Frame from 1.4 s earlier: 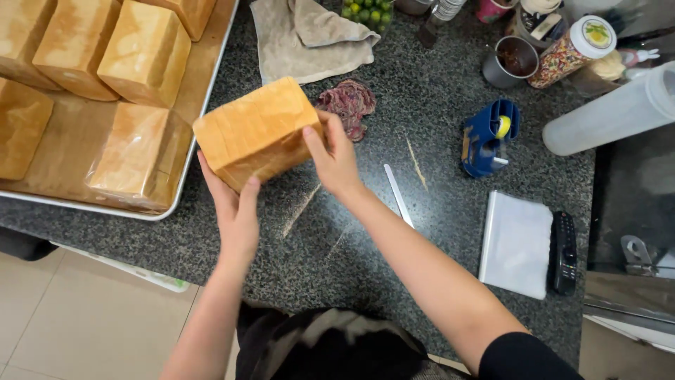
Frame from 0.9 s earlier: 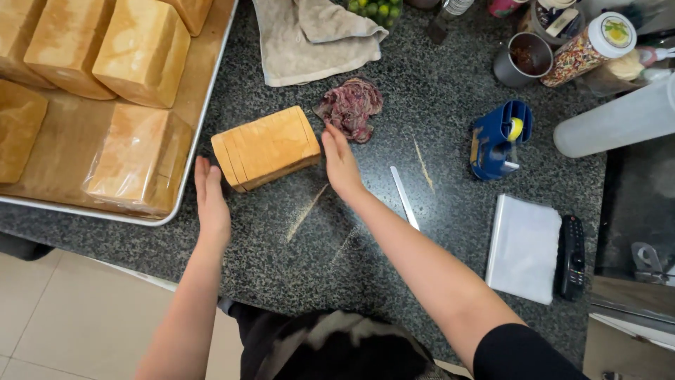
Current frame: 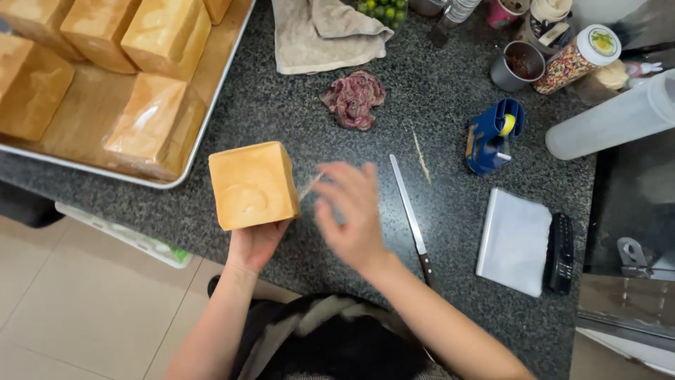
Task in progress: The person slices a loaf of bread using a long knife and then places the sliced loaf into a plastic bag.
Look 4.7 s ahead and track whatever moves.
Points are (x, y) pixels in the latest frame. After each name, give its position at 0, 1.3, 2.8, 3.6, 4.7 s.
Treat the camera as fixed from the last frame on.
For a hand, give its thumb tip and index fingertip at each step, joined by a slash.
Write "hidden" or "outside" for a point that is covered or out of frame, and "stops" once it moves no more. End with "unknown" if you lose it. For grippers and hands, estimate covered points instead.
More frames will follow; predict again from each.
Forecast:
sliced loaf of bread: (253, 186) (232, 232) (218, 231) (207, 238) (184, 254)
long bread knife with wooden handle: (413, 225) (380, 282) (318, 273) (347, 211) (242, 172)
left hand: (246, 198)/(266, 184) (228, 252)/(255, 230) (221, 249)/(247, 227) (209, 255)/(238, 230) (183, 262)/(216, 234)
right hand: (319, 202)/(315, 185) (393, 283)/(385, 273) (327, 278)/(315, 268) (348, 221)/(346, 207) (251, 185)/(249, 172)

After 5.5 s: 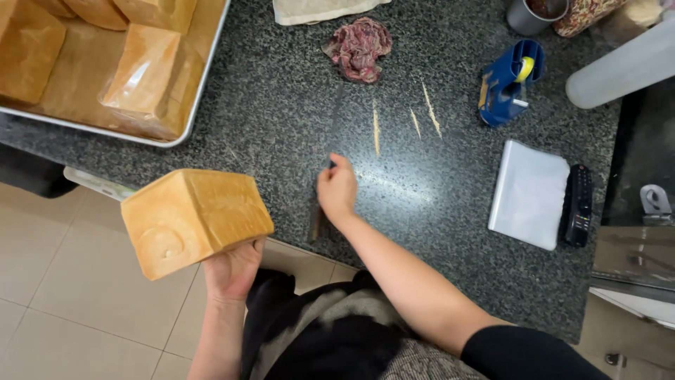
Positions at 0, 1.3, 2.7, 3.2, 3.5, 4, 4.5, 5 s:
sliced loaf of bread: (196, 221) (175, 240) (276, 169) (298, 158) (296, 161) (293, 161) (283, 166) (271, 165)
long bread knife with wooden handle: (328, 156) (287, 175) (450, 142) (446, 136) (418, 124) (440, 145) (403, 66) (397, 79)
left hand: (199, 227)/(228, 200) (183, 248)/(207, 218) (274, 180)/(299, 170) (296, 170)/(318, 160) (297, 168)/(319, 161) (294, 168)/(316, 159) (283, 170)/(306, 159) (269, 169)/(295, 159)
right hand: (327, 170)/(332, 156) (293, 185)/(289, 172) (445, 164)/(444, 150) (434, 157)/(432, 140) (402, 135)/(406, 120) (423, 157)/(431, 146) (394, 87)/(397, 76) (393, 96)/(392, 85)

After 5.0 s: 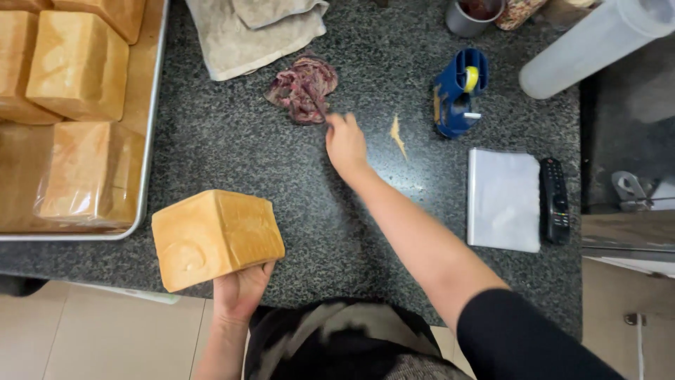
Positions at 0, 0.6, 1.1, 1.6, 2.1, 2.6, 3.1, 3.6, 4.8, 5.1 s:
sliced loaf of bread: (217, 239) (253, 221) (286, 224) (324, 218) (309, 224) (317, 218) (316, 217) (316, 218) (322, 258) (322, 258)
long bread knife with wooden handle: (325, 118) (392, 228) (405, 237) stops
left hand: (216, 244)/(243, 224) (247, 236)/(272, 220) (274, 245)/(293, 231) (287, 237)/(298, 224) (282, 229)/(302, 215) (271, 209)/(302, 197) (273, 206)/(306, 195) (275, 205)/(306, 195) (248, 97)/(280, 94) (239, 129)/(236, 156)
right hand: (333, 128)/(329, 118) (398, 234)/(396, 222) (353, 213)/(335, 215) (337, 202)/(319, 198) (333, 185)/(306, 195) (343, 180)/(315, 191) (342, 179)/(311, 193) (342, 181)/(311, 192) (371, 139)/(367, 137) (393, 152)/(393, 153)

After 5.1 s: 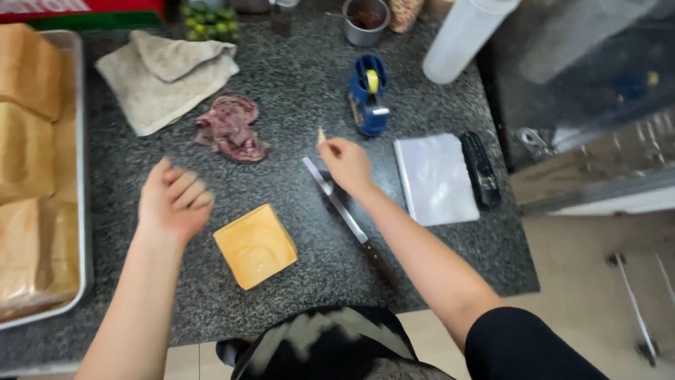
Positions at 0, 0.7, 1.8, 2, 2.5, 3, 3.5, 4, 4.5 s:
clear plastic bag: (437, 178) (437, 178) (378, 172) (302, 209) (275, 201) (266, 190) (266, 232) (260, 56) (203, 114)
left hand: (165, 155)/(165, 180) (181, 175)/(185, 176) (251, 174)/(260, 151) (238, 186)/(271, 156) (195, 187)/(224, 189) (214, 201)/(220, 201) (187, 218)/(194, 229) outside/(24, 123) (186, 211)/(190, 193)
right hand: (321, 149)/(323, 151) (431, 195)/(441, 190) (432, 199)/(432, 184) (384, 215)/(365, 189) (341, 197)/(315, 159) (320, 175)/(307, 146) (310, 198)/(329, 206) (273, 69)/(263, 58) (288, 160)/(275, 159)

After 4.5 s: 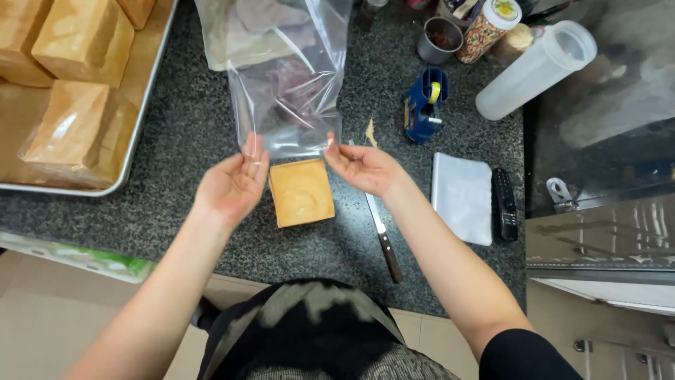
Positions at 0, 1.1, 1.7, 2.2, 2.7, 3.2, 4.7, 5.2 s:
clear plastic bag: (290, 74) (312, 120) (320, 125) (322, 133) (346, 144) (344, 141) (335, 164) (323, 168)
left hand: (239, 154)/(249, 139) (254, 204)/(254, 197) (267, 220)/(265, 208) (269, 222)/(268, 209) (268, 222)/(263, 204) (261, 193)/(276, 199) (209, 122)/(222, 129) (271, 190)/(276, 195)
right hand: (342, 143)/(332, 138) (351, 195)/(344, 191) (351, 206)/(343, 200) (347, 215)/(340, 208) (343, 213)/(338, 211) (339, 194)/(333, 198) (333, 178)/(324, 175) (328, 180)/(321, 178)

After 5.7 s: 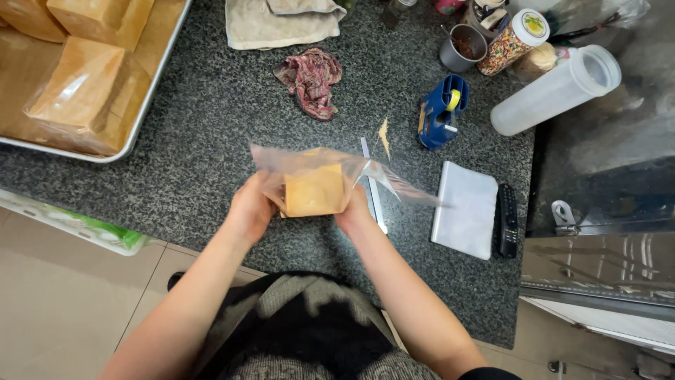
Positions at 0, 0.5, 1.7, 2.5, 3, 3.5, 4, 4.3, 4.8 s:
sliced loaf of bread: (313, 189) (311, 187) (312, 189) (307, 172) (303, 168) (315, 190) (309, 195) stops
clear plastic bag: (327, 179) (320, 174) (311, 184) (304, 159) (296, 157) (317, 185) (314, 190) (317, 184) (301, 188)
left hand: (264, 170)/(274, 170) (267, 166)/(275, 159) (271, 175)/(275, 154) (262, 182)/(275, 192) (298, 221)/(278, 183) (270, 177)/(270, 198) (266, 160)/(255, 187) (284, 140)/(271, 150) (355, 244)/(344, 214)
right hand: (338, 172)/(330, 168) (336, 169)/(330, 163) (336, 179)/(329, 159) (356, 165)/(333, 179) (330, 206)/(325, 203) (364, 165)/(357, 172) (369, 174)/(376, 191) (368, 164)/(383, 140) (302, 188)/(295, 137)

